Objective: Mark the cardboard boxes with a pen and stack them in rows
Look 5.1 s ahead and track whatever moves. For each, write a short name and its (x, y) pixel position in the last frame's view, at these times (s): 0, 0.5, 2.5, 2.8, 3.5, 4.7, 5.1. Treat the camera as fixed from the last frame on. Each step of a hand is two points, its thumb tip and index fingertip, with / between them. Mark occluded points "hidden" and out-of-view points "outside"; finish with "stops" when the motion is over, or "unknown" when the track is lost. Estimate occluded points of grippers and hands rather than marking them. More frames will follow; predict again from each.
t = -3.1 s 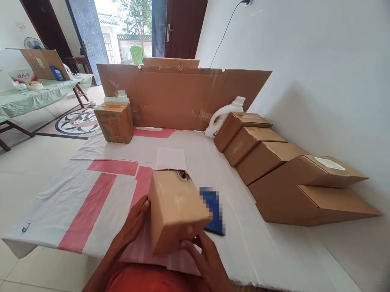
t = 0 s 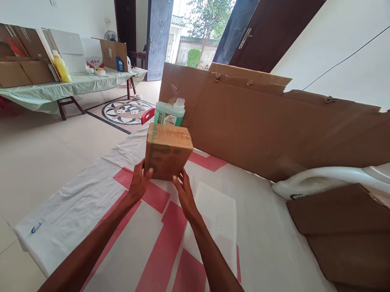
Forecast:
green-printed coconut cardboard box: (168, 152) outside outside outside outside outside outside
left hand: (152, 167)/(149, 159) outside/(143, 264) outside/(218, 277) outside/(188, 254) outside/(164, 274) (198, 279)/(188, 254) outside/(189, 261)
right hand: (176, 174)/(182, 164) outside (246, 249)/(224, 256) unknown

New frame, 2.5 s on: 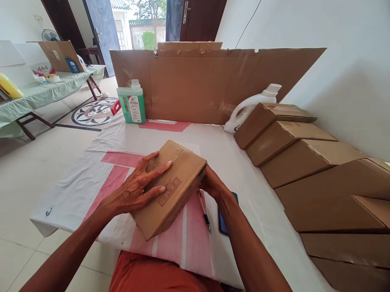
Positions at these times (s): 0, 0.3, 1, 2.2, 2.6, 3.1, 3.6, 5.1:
green-printed coconut cardboard box: (169, 188) (167, 210) (180, 235) (190, 214) (188, 213) (174, 205) (174, 204) (188, 215)
clear pen with black grip: (204, 211) (204, 211) (204, 211) (204, 211) (244, 193) (211, 182) (206, 182) (197, 173)
left hand: (163, 185)/(170, 163) (151, 183)/(157, 165) (146, 196)/(154, 193) (169, 179)/(166, 176) (170, 191)/(165, 177) (180, 198)/(176, 177) (181, 198)/(177, 176) (171, 190)/(166, 178)

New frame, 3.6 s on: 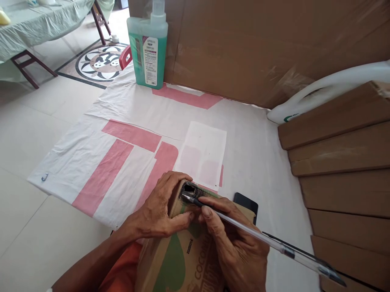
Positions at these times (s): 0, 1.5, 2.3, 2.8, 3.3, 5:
green-printed coconut cardboard box: (186, 247) (193, 248) (169, 279) (175, 285) (182, 291) hidden
black smartphone: (245, 207) (241, 219) (226, 279) (188, 274) (201, 272) (181, 287)
clear pen with black grip: (256, 234) (219, 176) stops
left hand: (193, 214)/(194, 182) (181, 196)/(176, 175) (186, 217)/(185, 189) unknown
right hand: (205, 206)/(200, 201) (234, 222)/(250, 227) (280, 282)/(199, 256) (208, 258)/(165, 255) (229, 265)/(177, 245) (217, 286)/(190, 275)

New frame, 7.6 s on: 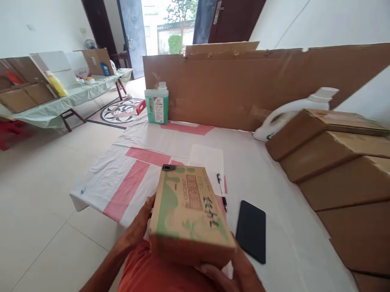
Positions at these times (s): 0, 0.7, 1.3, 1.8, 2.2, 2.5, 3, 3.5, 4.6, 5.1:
plain cardboard box with torn corner: outside outside outside outside outside outside outside (201, 181) (178, 180) (175, 178)
green-printed coconut cardboard box: (187, 200) (171, 152) (154, 114) (150, 110) stops

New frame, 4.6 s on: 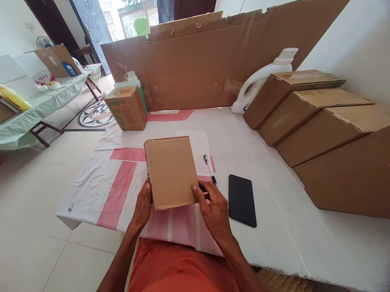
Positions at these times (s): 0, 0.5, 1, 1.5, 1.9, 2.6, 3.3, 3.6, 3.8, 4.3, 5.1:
plain cardboard box with torn corner: (171, 172) (168, 170) (177, 178) (189, 183) (181, 195) (208, 193) (205, 198) (210, 202) (207, 199) (208, 205) (210, 208)
clear pen with black grip: (210, 170) (210, 170) (210, 170) (210, 170) (210, 170) (210, 170) (210, 170) (210, 170) (210, 170) (291, 149) (288, 155)
left hand: (148, 182)/(158, 176) (143, 185)/(150, 179) (179, 209)/(177, 193) (176, 201)/(177, 157) (153, 189)/(164, 168) (203, 167)/(206, 150) (214, 166)/(222, 162) (222, 163)/(214, 164) (217, 164)/(211, 166) (229, 192)/(221, 164) (230, 197)/(219, 166)
right hand: (195, 186)/(191, 184) (188, 189)/(185, 178) (209, 176)/(199, 180) (218, 184)/(210, 178) (213, 218)/(211, 214) (229, 168)/(227, 159) (237, 167)/(234, 154) (227, 178)/(228, 182) (217, 183)/(216, 187) (245, 166)/(245, 169) (240, 161)/(242, 165)

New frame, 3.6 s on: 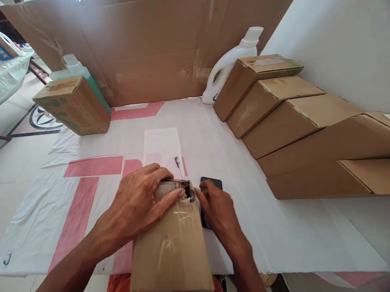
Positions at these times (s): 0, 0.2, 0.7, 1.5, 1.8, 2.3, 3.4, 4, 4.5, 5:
plain cardboard box with torn corner: (171, 239) (168, 236) (167, 245) (168, 246) (168, 246) (166, 254) outside outside outside (161, 291)
black smartphone: (210, 201) (210, 201) (210, 201) (210, 201) (210, 201) (210, 201) (212, 207) hidden hidden (227, 223)
clear pen with black grip: (180, 169) (180, 169) (254, 161) (260, 212) (249, 217) (197, 165) (183, 247) stops
left hand: (181, 188)/(174, 187) (176, 189)/(170, 191) (189, 231)/(181, 189) (190, 237)/(179, 190) (188, 236)/(179, 191) (177, 230)/(166, 194) (186, 289)/(170, 233) outside/(178, 264) outside/(177, 257) (178, 267)/(166, 215)
right hand: (195, 187)/(196, 190) (187, 190)/(187, 196) (208, 184)/(210, 185) (198, 191)/(202, 193) (196, 199)/(198, 206) (190, 178)/(196, 181) (207, 206)/(209, 204) unknown

